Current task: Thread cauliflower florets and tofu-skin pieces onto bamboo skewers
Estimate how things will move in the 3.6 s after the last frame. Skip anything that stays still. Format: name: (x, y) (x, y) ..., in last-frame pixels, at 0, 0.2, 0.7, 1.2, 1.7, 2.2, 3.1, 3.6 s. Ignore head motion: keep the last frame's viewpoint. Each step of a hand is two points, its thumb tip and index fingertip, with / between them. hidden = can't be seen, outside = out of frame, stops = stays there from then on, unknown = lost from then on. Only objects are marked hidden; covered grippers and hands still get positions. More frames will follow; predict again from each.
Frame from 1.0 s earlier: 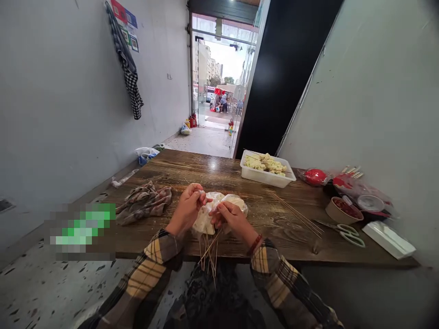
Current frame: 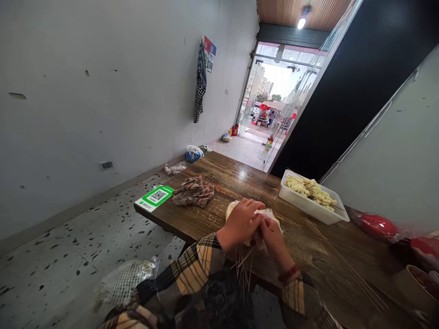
small plastic bag of tofu-skin skewers: (255, 224) (252, 227) (250, 221) (246, 220) (251, 225) (256, 221) (285, 198) hidden
left hand: (262, 217)/(267, 212) (255, 216)/(256, 217) (248, 216)/(255, 217) (253, 218)/(253, 221) (254, 214)/(256, 217) (247, 207)/(249, 207) (240, 180)/(238, 183) (242, 181)/(240, 185)
right hand: (257, 217)/(258, 229) (258, 214)/(257, 228) (253, 221)/(252, 222) (260, 215)/(258, 215) (260, 217)/(262, 221) (259, 234)/(261, 237) (294, 190)/(291, 193) unknown

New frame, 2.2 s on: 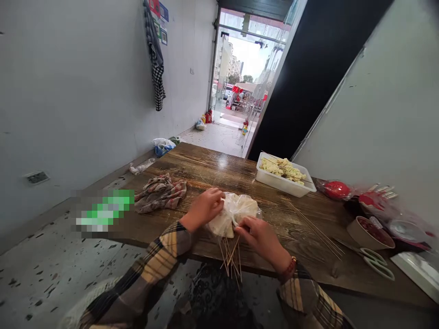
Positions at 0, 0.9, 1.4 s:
small plastic bag of tofu-skin skewers: (232, 214) (257, 185) hidden
left hand: (221, 201)/(223, 201) (210, 173)/(209, 176) (213, 174)/(212, 179)
right hand: (235, 227)/(238, 229) (265, 175)/(263, 178) unknown

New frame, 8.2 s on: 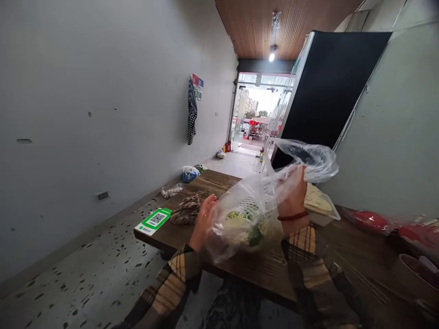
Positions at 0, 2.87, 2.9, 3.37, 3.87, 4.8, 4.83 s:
cauliflower head: (241, 225) (251, 225) (252, 224) (256, 220) (250, 224) (261, 226) (261, 226)
large clear plastic bag: (257, 206) (255, 225) (256, 224) (259, 224) (250, 232) (256, 223) (256, 223)
white foam net sleeve: (251, 208) (259, 214) (260, 213) (263, 211) (258, 208) (274, 202) (273, 202)

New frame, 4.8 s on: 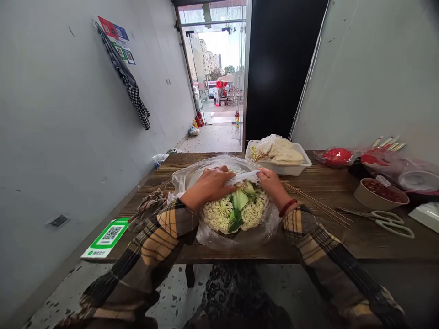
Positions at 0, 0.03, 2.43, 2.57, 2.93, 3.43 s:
white foam net sleeve: (237, 176) (237, 177) (226, 178) (223, 177) (220, 178) (222, 183)
scissors with pale green handles: (377, 218) (377, 218) (367, 216) (367, 215) (368, 212) (368, 207)
left hand: (237, 188)/(237, 180) (238, 188)/(237, 179) (199, 183)/(201, 178) (198, 183)/(201, 180) (198, 186)/(203, 182) (210, 193)/(209, 182)

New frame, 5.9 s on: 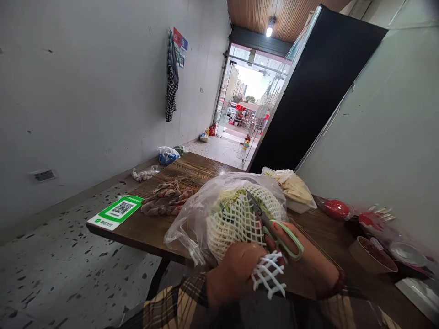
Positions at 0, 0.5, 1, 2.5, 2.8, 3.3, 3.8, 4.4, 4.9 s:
cauliflower head: (240, 218) (240, 212) (235, 211) (246, 208) (252, 210) (263, 208) (243, 199) (249, 201) (250, 198)
large clear plastic bag: (221, 218) (221, 218) (221, 218) (240, 201) (251, 203) (251, 203) (251, 203) (251, 203) (251, 207)
white foam net sleeve: (239, 233) (239, 227) (196, 229) (216, 215) (231, 209) (229, 196) (229, 196) (229, 196) (280, 221)
scissors with pale green handles: hidden (264, 213) (275, 200) (275, 198) (282, 204) (286, 217) (285, 221) (293, 203) (291, 218)
left hand: (266, 268)/(267, 263) (261, 258)/(263, 253) (179, 229)/(181, 229) (216, 207)/(219, 196) (227, 212)/(229, 197) (255, 219)/(249, 190) (219, 190)/(217, 183) (235, 207)/(237, 190) (228, 196)/(234, 180)

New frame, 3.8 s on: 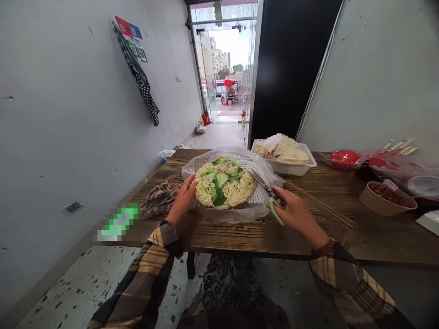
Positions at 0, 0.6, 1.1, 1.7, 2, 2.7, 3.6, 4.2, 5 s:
cauliflower head: (225, 184) (227, 184) (229, 181) (222, 181) (222, 181) (222, 181) (212, 184) (209, 189) (207, 190)
large clear plastic bag: (230, 186) (230, 186) (236, 189) (238, 194) (240, 199) (226, 202) stops
white foam net sleeve: (259, 193) (259, 193) (262, 196) (260, 231) (260, 238) (201, 217) (180, 231) stops
scissors with pale green handles: (270, 194) (269, 174) (277, 189) (287, 244) (302, 190) (256, 212) (250, 183) (249, 211) (230, 204)
left hand: (196, 183)/(196, 176) (216, 194)/(213, 177) (207, 185)/(208, 168) (251, 238)/(253, 216) (258, 257)/(263, 245) (201, 224)/(203, 226) (215, 209)/(208, 195) (224, 221)/(217, 209) (226, 227)/(220, 213)
right hand: (270, 205)/(269, 188) (265, 185)/(268, 169) (270, 192)/(272, 180) (274, 239)/(279, 225) (280, 199)/(294, 183) (248, 221)/(255, 207) (249, 194)/(246, 180) (243, 220)/(248, 216) (220, 213)/(243, 211)

